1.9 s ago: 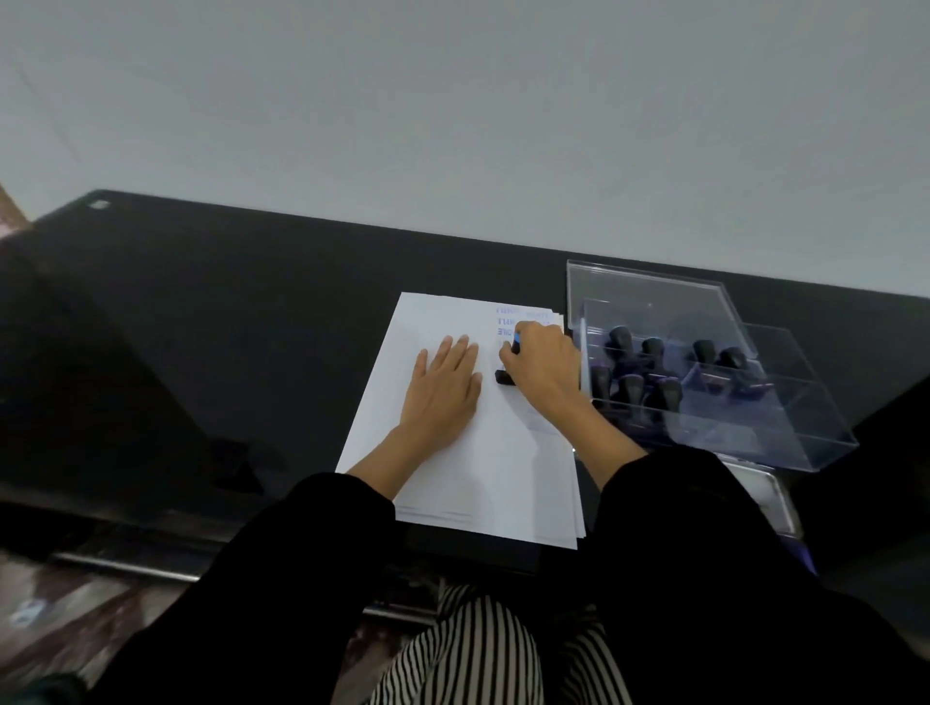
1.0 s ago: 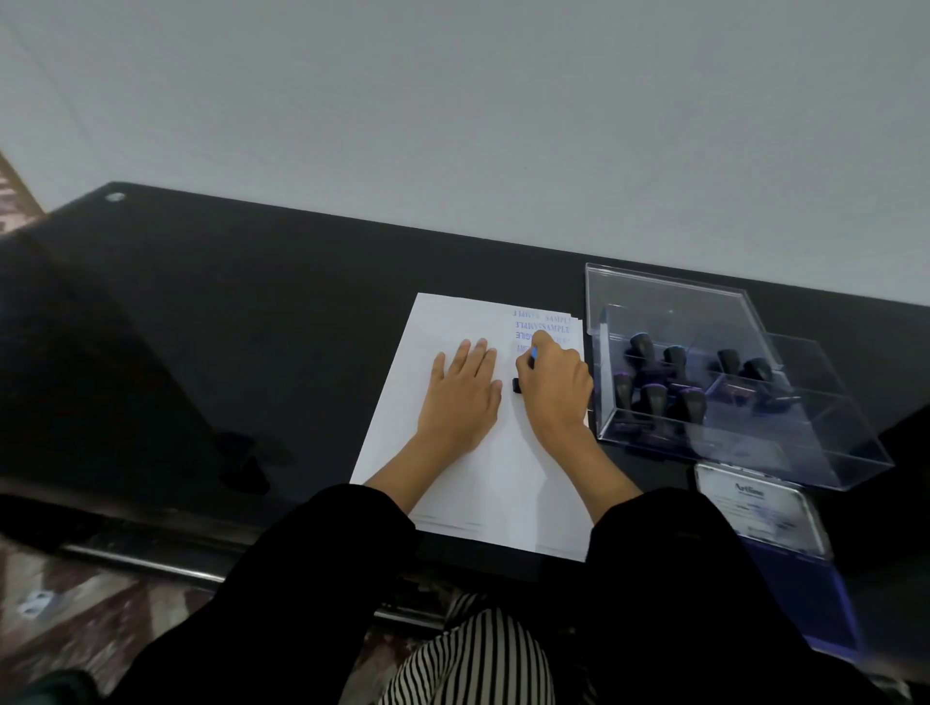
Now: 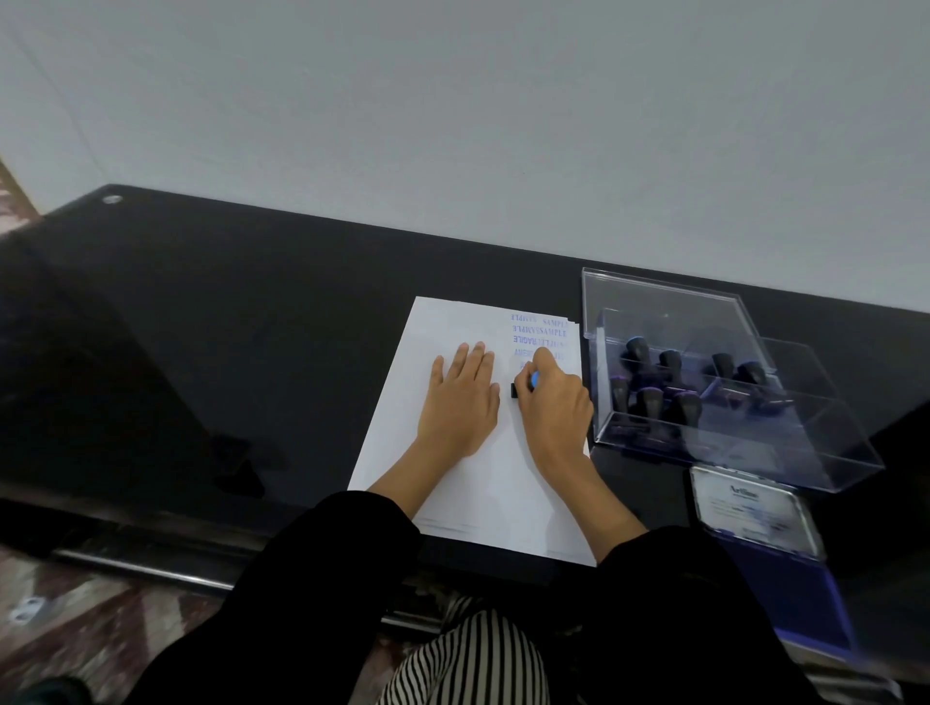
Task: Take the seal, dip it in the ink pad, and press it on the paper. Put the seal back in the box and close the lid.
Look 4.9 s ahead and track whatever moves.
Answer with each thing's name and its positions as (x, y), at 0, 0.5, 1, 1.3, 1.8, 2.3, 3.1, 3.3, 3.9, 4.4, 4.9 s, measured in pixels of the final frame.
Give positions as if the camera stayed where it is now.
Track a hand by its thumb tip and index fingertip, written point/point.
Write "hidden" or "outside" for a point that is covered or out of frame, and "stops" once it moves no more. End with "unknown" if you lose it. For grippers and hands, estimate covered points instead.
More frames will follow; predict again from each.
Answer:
black stamp with blue top: (532, 384) (542, 373) (645, 296) (646, 307) (625, 344) (608, 345) stops
Artline ink pad: (767, 551) (767, 551) (767, 551) (767, 551) (767, 551) (767, 551) (767, 551) (840, 599) (803, 580) (811, 590) (845, 612)
left hand: (492, 380)/(487, 342) (488, 377)/(484, 345) (540, 337)/(543, 316) (593, 327)/(594, 309) (611, 351)/(598, 319) (609, 350)/(604, 341) (756, 455)/(760, 424) (769, 509)/(770, 484) (734, 507)/(720, 494) (747, 501)/(748, 473) (755, 469)/(770, 473)
right hand: (533, 362)/(539, 364) (522, 346)/(544, 365) (641, 268)/(654, 278) (641, 280)/(666, 291) (616, 328)/(627, 343) (614, 338)/(624, 326) (810, 462)/(782, 445) (834, 522)/(802, 503) (824, 526)/(803, 507) (820, 527)/(832, 495) (831, 533)/(829, 521)

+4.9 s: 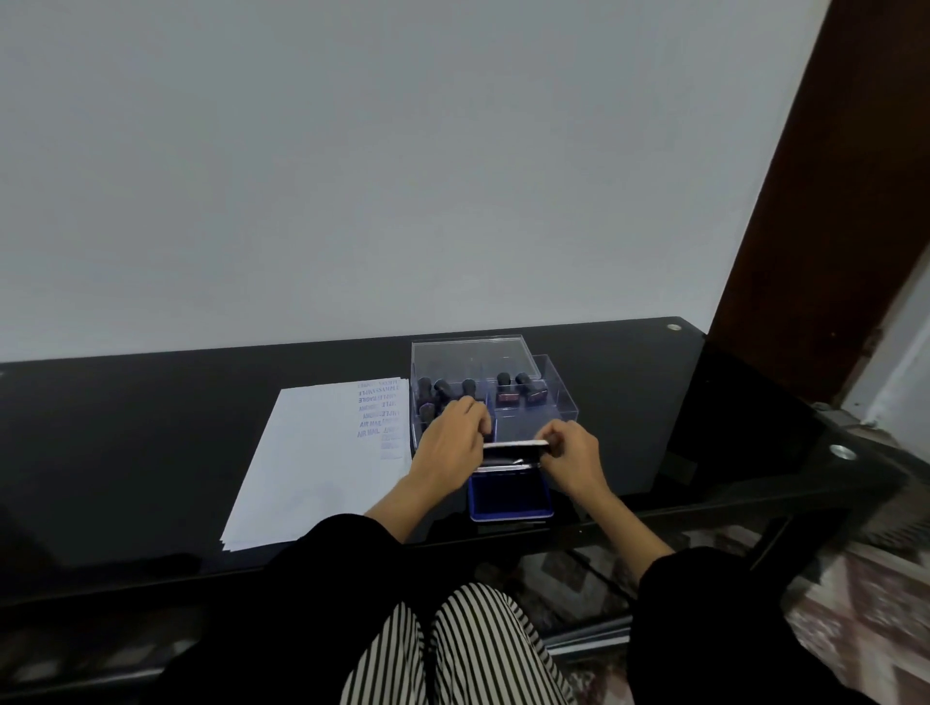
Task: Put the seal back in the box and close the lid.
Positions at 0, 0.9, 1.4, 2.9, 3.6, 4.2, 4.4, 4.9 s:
Artline ink pad: (511, 481) (512, 489) (527, 453) (534, 405) (532, 419) stops
left hand: (474, 426)/(485, 426) (504, 520)/(498, 452) (519, 478)/(511, 436) (532, 416)/(529, 398) (533, 415)/(527, 405) (533, 417)/(527, 416) (526, 391)/(525, 393) (448, 331)/(453, 333)
right hand: (545, 456)/(535, 447) (525, 521)/(514, 459) (544, 474)/(523, 428) (548, 415)/(542, 393) (543, 405)/(536, 406) (562, 404)/(534, 409) (545, 381)/(524, 386) (518, 335)/(506, 342)

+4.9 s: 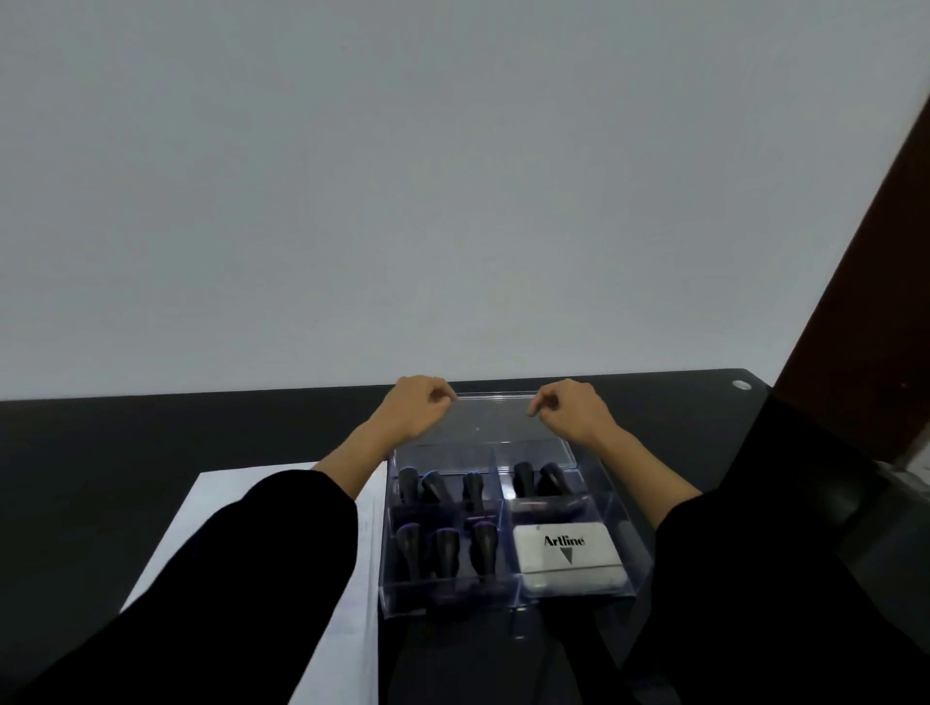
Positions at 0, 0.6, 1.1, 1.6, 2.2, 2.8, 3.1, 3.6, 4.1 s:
Artline ink pad: (568, 557) (568, 557) (568, 557) (568, 557) (568, 557) (568, 557) (568, 557) (568, 557) (532, 514)
clear plastic box lid: (484, 432) (475, 432) (485, 386) (510, 446) (507, 501) (506, 505) (507, 504) (505, 504) (484, 468)
clear plastic compartment box: (504, 532) (504, 532) (504, 532) (504, 532) (504, 532) (504, 532) (504, 532) (510, 537) (491, 501)
left hand: (446, 399)/(454, 400) (430, 425)/(415, 433) (420, 370)/(432, 375) (424, 421)/(426, 435) (412, 488)/(420, 508) (429, 495)/(431, 488) (434, 501)/(430, 481) (456, 512)/(436, 480) (436, 475)/(417, 442)
right hand: (549, 408)/(530, 416) (539, 427)/(537, 431) (550, 371)/(540, 368) (583, 431)/(573, 429) (593, 481)/(579, 476) (588, 489)/(579, 483) (597, 500)/(584, 484) (577, 512)/(579, 476) (552, 472)/(546, 450)

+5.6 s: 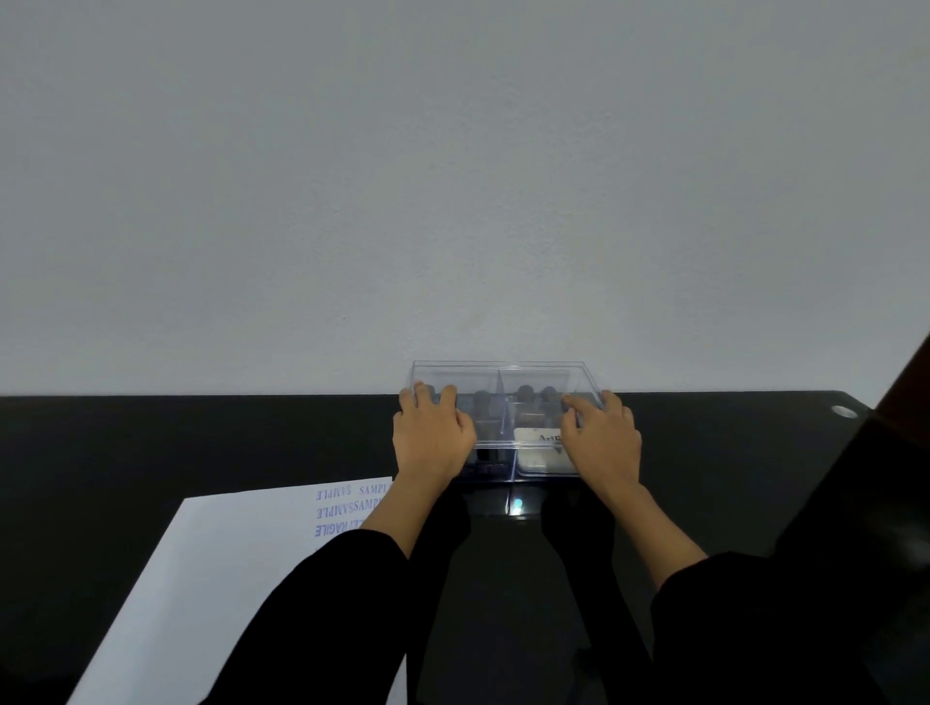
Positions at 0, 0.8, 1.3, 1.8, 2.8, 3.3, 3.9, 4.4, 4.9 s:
stack of white paper: (259, 596) (259, 596) (259, 596) (259, 596) (277, 679) (289, 678) (268, 576) (276, 465) (283, 460)
left hand: (453, 407)/(446, 385) (366, 463)/(379, 441) (178, 697)/(211, 633) outside/(186, 659) (141, 643)/(100, 649) (119, 676)/(139, 646) (105, 595)/(116, 538) (140, 522)/(164, 496) (143, 565)/(165, 542)
right hand: (573, 409)/(567, 389) (439, 514)/(430, 474) outside/(352, 634) outside/(348, 655) (364, 703)/(397, 641) (362, 694)/(414, 641) (350, 605)/(359, 536) (327, 569)/(360, 484) (346, 590)/(360, 510)

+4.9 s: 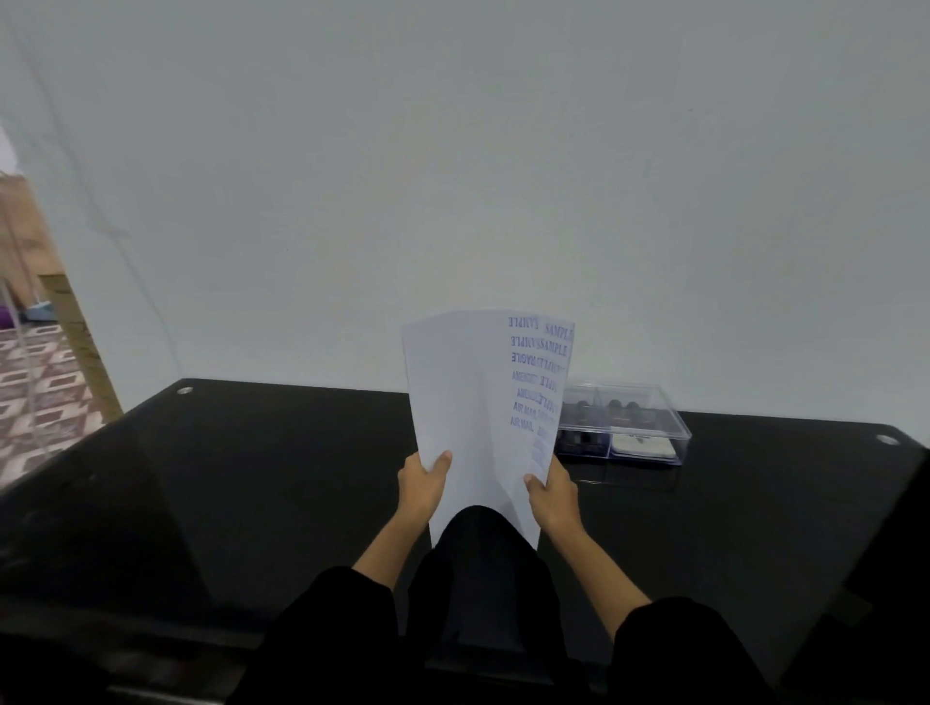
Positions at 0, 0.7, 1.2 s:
stack of white paper: (487, 419) (476, 420) (482, 448)
left hand: (444, 451)/(441, 448) (428, 420)/(420, 390) (437, 433)/(437, 414)
right hand: (533, 476)/(534, 444) (523, 447)/(521, 426) (526, 463)/(527, 446)

